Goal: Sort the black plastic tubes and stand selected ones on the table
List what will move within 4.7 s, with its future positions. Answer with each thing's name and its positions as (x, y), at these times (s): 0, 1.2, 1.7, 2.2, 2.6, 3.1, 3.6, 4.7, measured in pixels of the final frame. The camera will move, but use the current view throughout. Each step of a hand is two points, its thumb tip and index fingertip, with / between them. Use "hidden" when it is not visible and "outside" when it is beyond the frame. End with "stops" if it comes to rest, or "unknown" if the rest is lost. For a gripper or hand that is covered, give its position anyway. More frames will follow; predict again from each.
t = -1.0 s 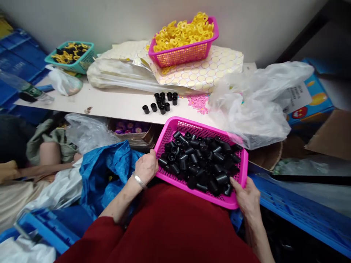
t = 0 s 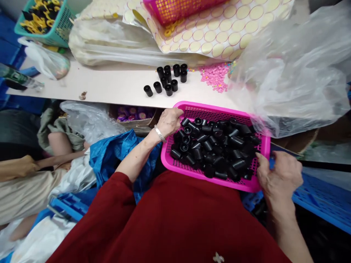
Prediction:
black plastic tube: hidden (228, 142) (225, 140) (237, 142) (237, 146) (236, 147) (231, 168) (238, 153)
left hand: (179, 120)/(180, 123) (198, 134)/(200, 133) (214, 136)/(213, 125) (197, 139)/(207, 138) (194, 131)/(199, 130) (197, 140)/(200, 135) (192, 157)/(195, 159) (198, 148)/(199, 148)
right hand: (253, 152)/(262, 149) (222, 147)/(230, 137) (220, 146)/(225, 135) (230, 146)/(239, 137) (230, 151)/(237, 142) (227, 153)/(234, 143) (228, 171)/(230, 161) (229, 155)/(232, 146)

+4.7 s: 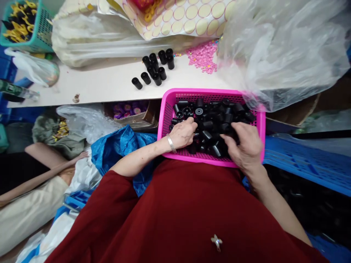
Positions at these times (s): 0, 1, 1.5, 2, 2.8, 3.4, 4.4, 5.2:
black plastic tube: (230, 132) (242, 132) outside outside (267, 141) (261, 133) (253, 137) (183, 77)
left hand: (192, 133)/(194, 133) (239, 137)/(233, 128) (222, 139)/(216, 139) (218, 133)/(216, 132) (223, 129)/(226, 131) (249, 138)/(248, 123) (253, 130)/(241, 121) (188, 82)/(186, 69)
right hand: (222, 136)/(224, 125) (233, 134)/(237, 132) outside unknown

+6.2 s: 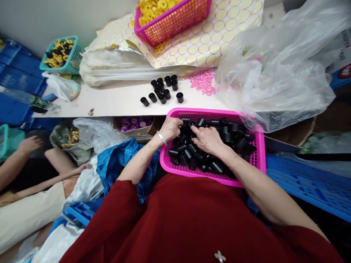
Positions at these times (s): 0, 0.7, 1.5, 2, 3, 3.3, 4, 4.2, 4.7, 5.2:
black plastic tube: hidden (226, 135) (236, 146) (236, 146) (239, 147) (242, 145) (245, 146) (246, 148) (237, 145) (228, 146)
black plastic tube: hidden hidden hidden hidden hidden hidden hidden (212, 135) (220, 141) (220, 144)
left hand: (177, 128)/(181, 128) (192, 133)/(195, 135) (195, 128)/(195, 130) (209, 135)/(207, 137) (210, 130)/(213, 130) (216, 131)/(213, 129) (210, 135)/(222, 136) (211, 141)/(216, 136) (225, 151)/(226, 140) (228, 160)/(230, 139)
right hand: (194, 138)/(193, 131) (224, 137)/(230, 130) (238, 150)/(239, 142) (229, 149)/(231, 139) (233, 149)/(238, 141) (237, 147)/(242, 140) (241, 148)/(247, 143) (240, 150)/(246, 144) (230, 148)/(234, 140) (225, 150)/(228, 142)

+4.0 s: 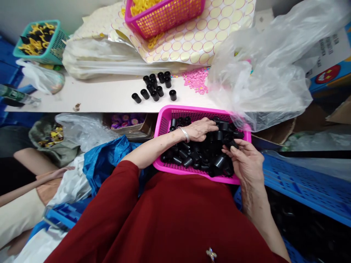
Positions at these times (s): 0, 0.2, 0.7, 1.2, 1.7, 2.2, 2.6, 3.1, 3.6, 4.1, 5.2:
black plastic tube: (233, 145) (234, 146) (225, 143) (217, 144) (214, 142) (160, 99) (163, 99) (166, 98) stops
black plastic tube: hidden hidden hidden hidden hidden hidden hidden (236, 131) (235, 134) (229, 134) (151, 103)
black plastic tube: hidden (203, 133) (210, 140) (209, 142) hidden hidden hidden hidden hidden hidden hidden
left hand: (201, 134)/(213, 135) (201, 140)/(207, 135) (214, 149)/(215, 139) (217, 158)/(219, 138) (216, 153)/(210, 146) (160, 102)/(161, 101) (169, 98)/(167, 96) (206, 124)/(210, 123) (217, 116)/(213, 118) (223, 119)/(210, 127) (158, 105)/(152, 99)
right hand: (229, 147)/(234, 141) (229, 148)/(233, 142) (219, 147)/(223, 138) (215, 148)/(218, 141) (214, 147)/(217, 142) (221, 131)/(220, 130) (213, 123)/(213, 121) (236, 131)/(238, 128) (230, 138)/(236, 129) (225, 140)/(231, 131) (224, 126)/(221, 123)

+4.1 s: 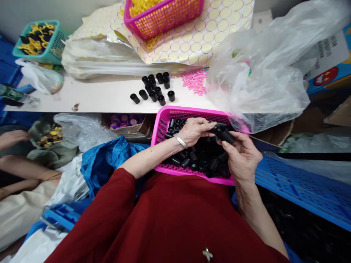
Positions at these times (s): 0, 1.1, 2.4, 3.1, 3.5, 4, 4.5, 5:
black plastic tube: (227, 136) (150, 104) (157, 99) stops
black plastic tube: hidden (220, 126) (228, 133) (236, 136) (225, 136) (225, 138) (241, 136) (246, 140)
black plastic tube: hidden hidden hidden (213, 132) (209, 135) (210, 138) (193, 136) hidden
left hand: (221, 121)/(208, 128) (157, 106)/(151, 99) (199, 134)/(201, 124) (215, 141)/(217, 130) (212, 144)/(218, 135) (212, 147)/(215, 137) (197, 136)/(200, 133) (206, 133)/(207, 137)
right hand: (222, 141)/(229, 133) (222, 128)/(219, 124) (231, 129)/(229, 124) (234, 139)/(237, 133) (223, 141)/(230, 131) (220, 144)/(229, 134) (237, 139)/(246, 133) (239, 142)/(250, 141)

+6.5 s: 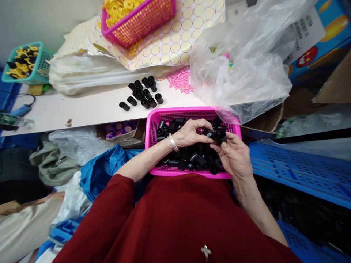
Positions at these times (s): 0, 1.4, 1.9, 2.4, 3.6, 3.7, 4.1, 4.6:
black plastic tube: (220, 136) (216, 140) (173, 115) hidden (135, 109) stops
black plastic tube: hidden hidden hidden (208, 125) (219, 135) (219, 136) (218, 138) (232, 146)
black plastic tube: hidden hidden hidden hidden hidden (191, 125) (201, 132) (193, 125)
left hand: (212, 143)/(212, 134) (214, 146)/(214, 135) (174, 119)/(173, 113) unknown
right hand: (221, 142)/(223, 133) (213, 143)/(217, 134) (225, 138)/(228, 130) (208, 132)/(205, 130) (210, 139)/(215, 129) (210, 141)/(217, 129) (211, 145)/(218, 131) (223, 151)/(232, 140)

